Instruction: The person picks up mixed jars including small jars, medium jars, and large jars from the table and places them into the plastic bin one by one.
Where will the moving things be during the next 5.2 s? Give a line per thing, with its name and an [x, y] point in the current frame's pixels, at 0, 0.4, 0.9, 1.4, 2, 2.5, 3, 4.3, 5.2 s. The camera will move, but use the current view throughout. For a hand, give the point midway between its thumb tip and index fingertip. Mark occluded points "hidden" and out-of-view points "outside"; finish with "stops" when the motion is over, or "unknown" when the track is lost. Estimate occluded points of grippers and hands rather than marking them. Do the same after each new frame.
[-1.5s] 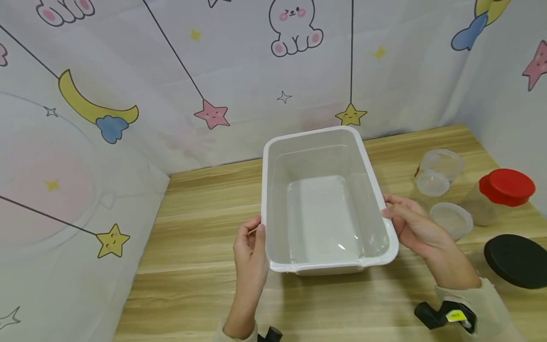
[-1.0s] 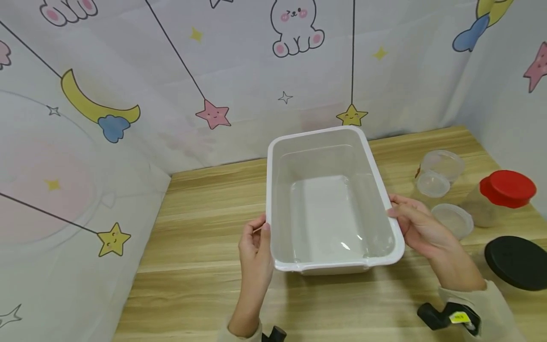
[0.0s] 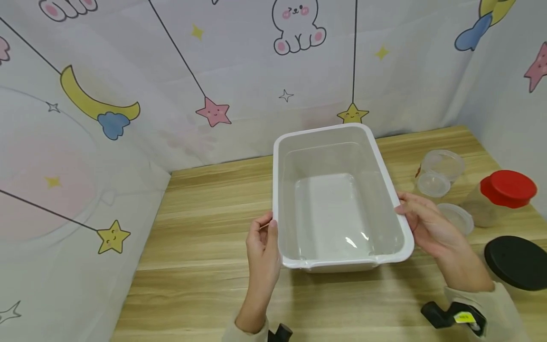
clear plastic jar with translucent lid: [450, 224] [450, 224] [450, 224] [450, 224] [450, 224] [450, 224] [450, 224] [436, 229] [437, 228]
left hand: [269, 217] [272, 217] [272, 215] [273, 205] stops
right hand: [384, 203] [389, 202] [390, 203] [390, 202] [389, 200] [391, 200] [415, 194] [430, 217] [431, 216]

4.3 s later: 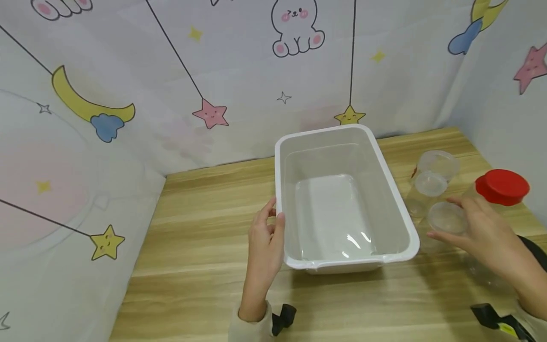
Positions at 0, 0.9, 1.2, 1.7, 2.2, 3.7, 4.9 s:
clear plastic jar with translucent lid: [441, 227] [442, 226] [446, 226] [452, 225] [456, 223] [462, 199] [463, 173]
right hand: [428, 216] [429, 215] [435, 214] [441, 215] [444, 210] [454, 181] [459, 148]

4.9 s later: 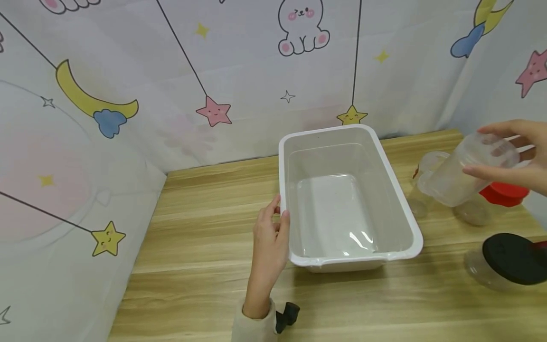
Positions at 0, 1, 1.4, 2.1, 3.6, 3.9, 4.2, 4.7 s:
clear plastic jar with translucent lid: [471, 170] [459, 142] [442, 131] [409, 120] [357, 131] [349, 136] [340, 142] [328, 149]
right hand: [463, 148] [455, 117] [441, 110] [404, 101] [346, 115] [337, 122] [328, 129] [317, 136]

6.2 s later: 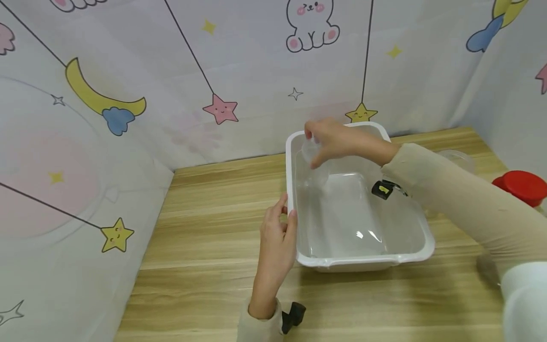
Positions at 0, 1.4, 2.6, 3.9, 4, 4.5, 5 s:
right hand: [305, 154] [300, 161] stops

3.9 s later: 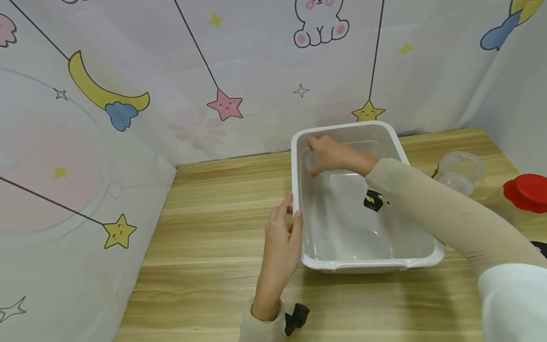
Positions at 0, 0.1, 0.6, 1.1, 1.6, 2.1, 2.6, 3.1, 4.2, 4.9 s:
right hand: [305, 164] [306, 164] [307, 163] [307, 162] [309, 161] [313, 157] [320, 146] [333, 133] [370, 114] [402, 110]

